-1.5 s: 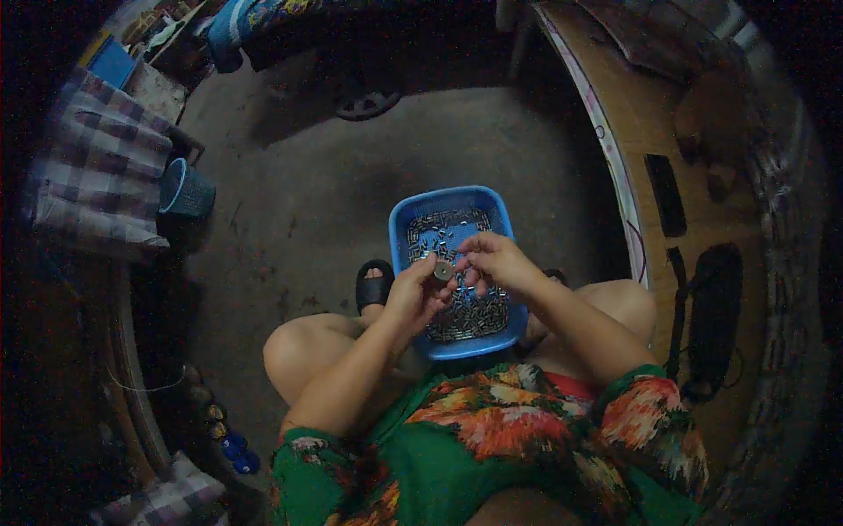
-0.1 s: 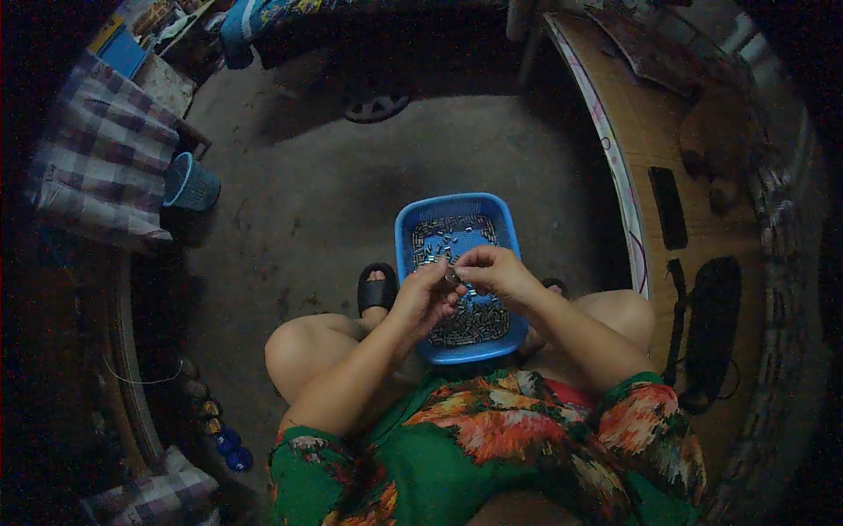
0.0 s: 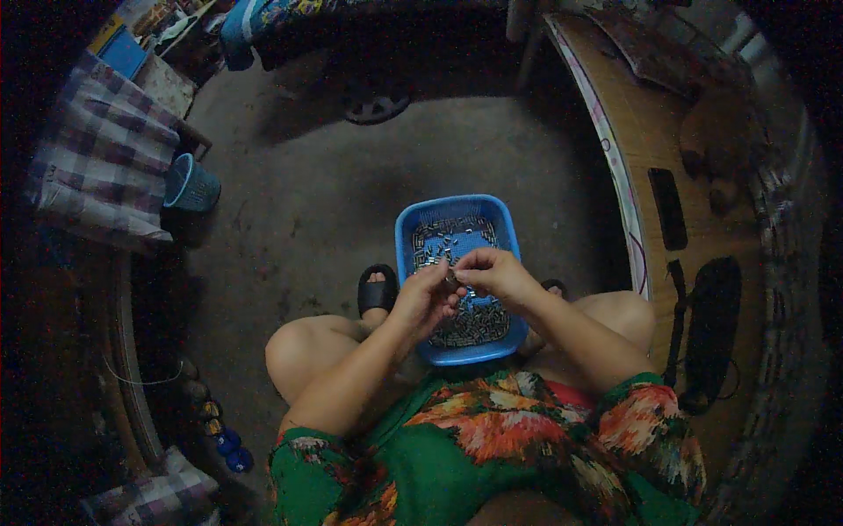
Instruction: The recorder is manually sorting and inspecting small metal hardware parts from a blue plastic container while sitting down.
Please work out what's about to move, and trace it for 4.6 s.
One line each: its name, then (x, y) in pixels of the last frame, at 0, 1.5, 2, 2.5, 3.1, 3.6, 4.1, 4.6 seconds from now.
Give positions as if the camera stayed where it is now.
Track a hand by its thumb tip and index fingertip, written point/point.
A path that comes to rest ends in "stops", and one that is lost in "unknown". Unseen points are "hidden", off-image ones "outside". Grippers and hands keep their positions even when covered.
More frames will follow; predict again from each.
round metal ring gauge: (450, 276) (450, 275) (416, 280) (442, 280) (442, 282) (444, 283) (447, 284) (439, 283)
left hand: (441, 260)/(455, 273) (441, 259)/(449, 270) (408, 258)/(431, 269) (438, 275)/(449, 267) (433, 281)/(446, 271) (431, 274)/(449, 280) (436, 274)/(455, 282) (428, 274)/(443, 278)
right hand: (459, 274)/(458, 271) (457, 267)/(456, 262) (454, 252)/(451, 247) (460, 260)/(454, 254) (456, 271)/(455, 269) (454, 278)/(451, 275) (455, 284)/(456, 279) (465, 275)/(460, 265)

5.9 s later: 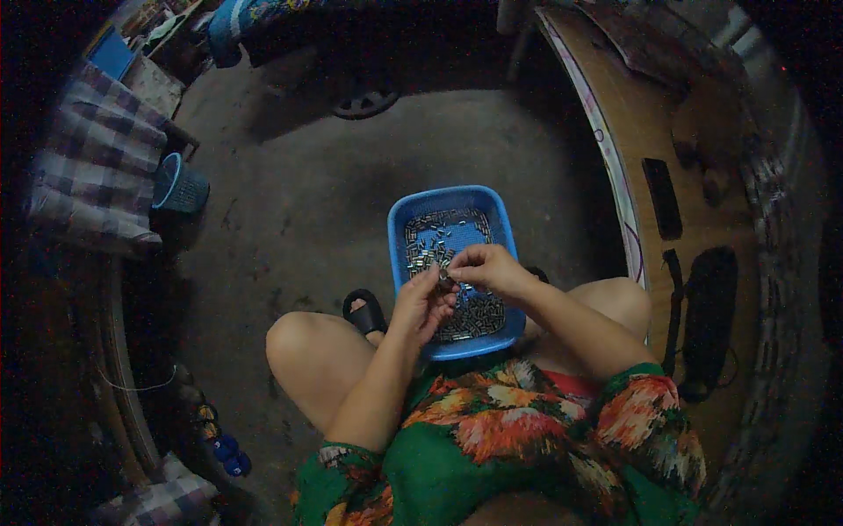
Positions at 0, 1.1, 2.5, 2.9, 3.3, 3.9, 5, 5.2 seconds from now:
right hand: (453, 273)/(451, 271) (464, 266)/(458, 255) (459, 268)/(457, 266) (453, 275)/(453, 271) (454, 275)/(454, 270) (453, 281)/(457, 276) (471, 263)/(469, 250) (477, 253)/(471, 245)

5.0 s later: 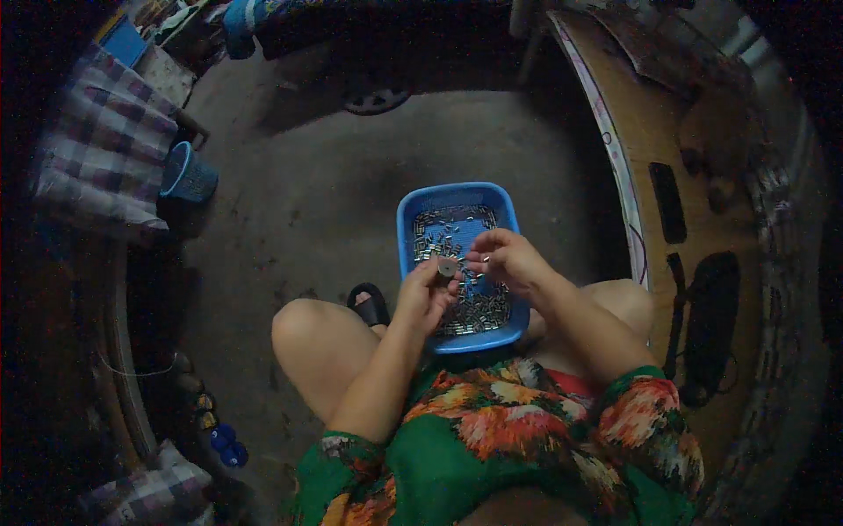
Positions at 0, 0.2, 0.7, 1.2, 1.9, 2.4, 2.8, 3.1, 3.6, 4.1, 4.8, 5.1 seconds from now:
round metal ring gauge: (447, 267) (443, 267) (437, 267) (442, 269) (454, 270) (449, 273) (454, 275) (459, 280) (455, 264) (456, 270) (456, 267) (448, 268)
left hand: (434, 256)/(452, 261) (430, 256)/(448, 261) (423, 255)/(445, 259) (428, 255)/(447, 258) (442, 257)/(457, 268) (445, 259)/(457, 267) (447, 264)/(455, 266) (449, 267)/(462, 270) (445, 253)/(459, 259) (441, 257)/(457, 262) (445, 255)/(459, 262) (436, 257)/(449, 262)
right hand: (478, 257)/(476, 245) (484, 248)/(478, 240) (471, 259)/(464, 255) (471, 253)/(468, 254) (464, 270)/(462, 266) (462, 273)/(462, 267) (458, 275)/(461, 267) (461, 275)/(466, 265) (509, 344)/(498, 328) (488, 362)/(482, 347) (459, 371)/(460, 351) (464, 318)/(475, 306)

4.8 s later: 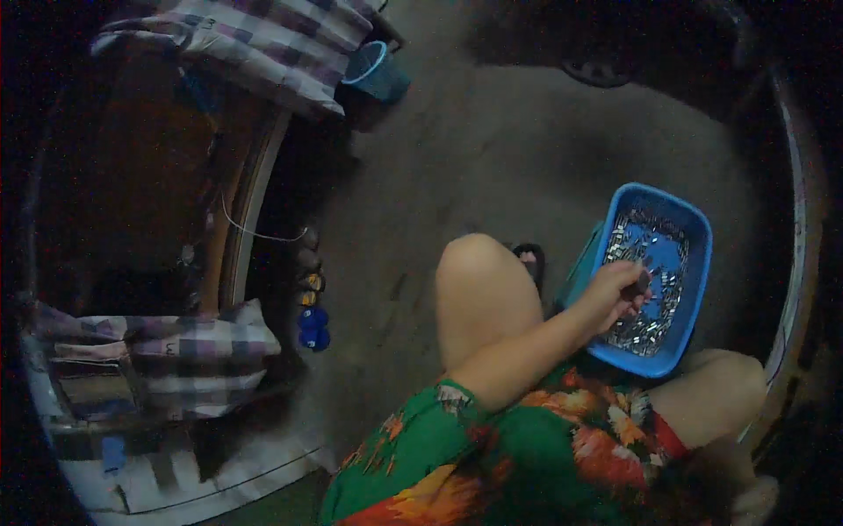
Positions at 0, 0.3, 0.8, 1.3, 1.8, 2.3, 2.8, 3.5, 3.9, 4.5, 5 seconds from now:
round metal ring gauge: (643, 280) (635, 276) (631, 270) (630, 271) (635, 275) (635, 280) (634, 279) (635, 282) (620, 260) (614, 256) (619, 265)
left hand: (640, 263)/(647, 276) (631, 261)/(638, 271) (625, 253)/(635, 264) (623, 254)/(633, 265) (631, 261)/(638, 276) (632, 262)/(640, 275) (630, 262)/(636, 276) (633, 269)/(640, 276) (612, 243)/(622, 253) (608, 239)/(619, 250) (616, 248)/(624, 258)
right hand: (631, 394)/(642, 376) (646, 341)/(660, 335) (670, 278)/(665, 278) (664, 274)/(658, 272) (644, 280)/(642, 278) (643, 283)/(644, 276) (641, 284)/(644, 276) (642, 284)/(644, 277) (634, 323)/(633, 303) (622, 309)/(622, 302) (643, 285)/(639, 277)

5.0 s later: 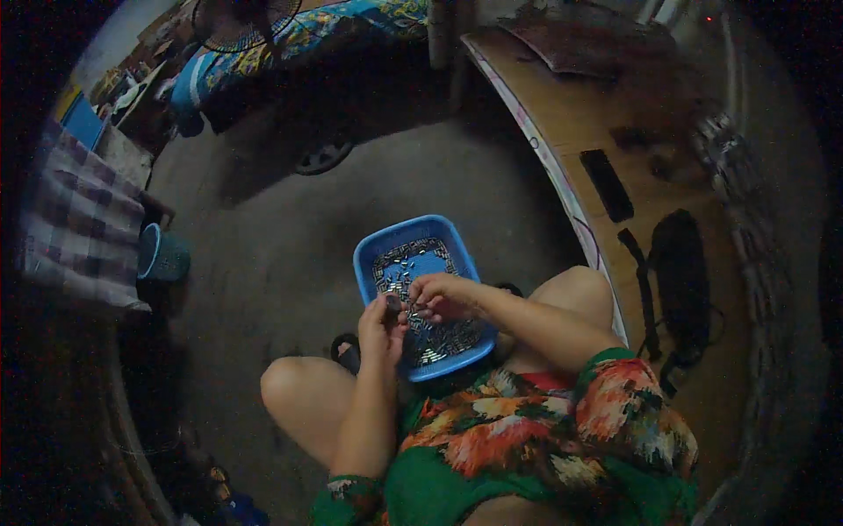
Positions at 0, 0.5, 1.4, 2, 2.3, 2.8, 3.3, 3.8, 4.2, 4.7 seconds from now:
round metal ring gauge: (393, 304) (397, 303) (406, 301) (406, 303) (406, 303) (408, 300) (407, 300) (412, 302) (401, 297) (402, 301)
left hand: (380, 294)/(393, 295) (384, 295)/(398, 296) (391, 292)/(407, 295) (390, 292)/(408, 295) (391, 293)/(406, 297) (394, 292)/(409, 297) (396, 292)/(410, 297) (400, 294)/(415, 296) (386, 293)/(402, 292) (386, 293)/(404, 294)
right hand: (420, 302)/(414, 298) (414, 301)/(413, 298) (416, 293)/(411, 294) (413, 297)/(409, 293) (414, 297)/(411, 293) (417, 296)/(414, 292) (415, 296)/(415, 293) (415, 299)/(419, 292) (429, 289)/(422, 285) (421, 282)/(427, 294)

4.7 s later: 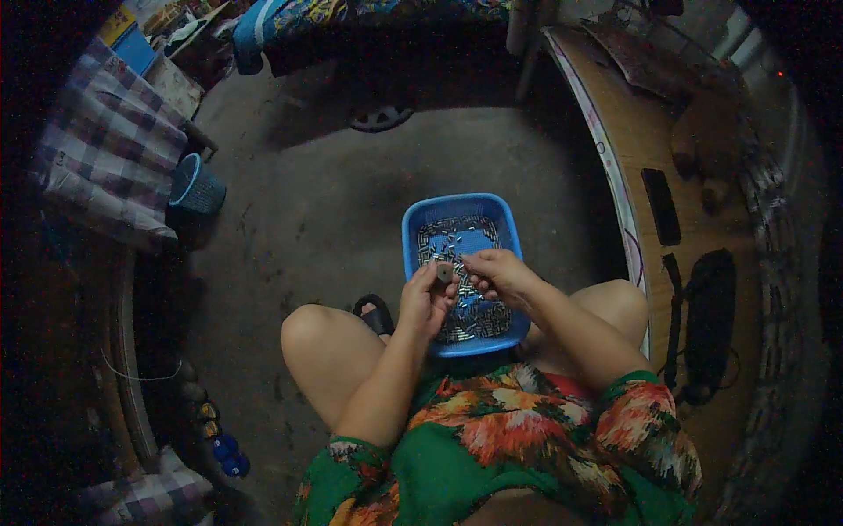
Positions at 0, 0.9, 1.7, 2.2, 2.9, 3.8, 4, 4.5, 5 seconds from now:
left hand: (429, 261)/(447, 266) (436, 262)/(452, 267) (436, 262)/(452, 271) (440, 263)/(450, 267) (447, 267)/(459, 271) (436, 263)/(450, 267) (437, 262)/(452, 267) (441, 262)/(454, 268) (445, 264)/(457, 271)
right hand: (467, 257)/(471, 271) (462, 269)/(460, 270) (459, 270)/(459, 265) (459, 274)/(460, 273) (459, 280)/(467, 272) (470, 262)/(467, 262) (469, 260)/(466, 265) (462, 272)/(461, 266) (462, 276)/(462, 268)

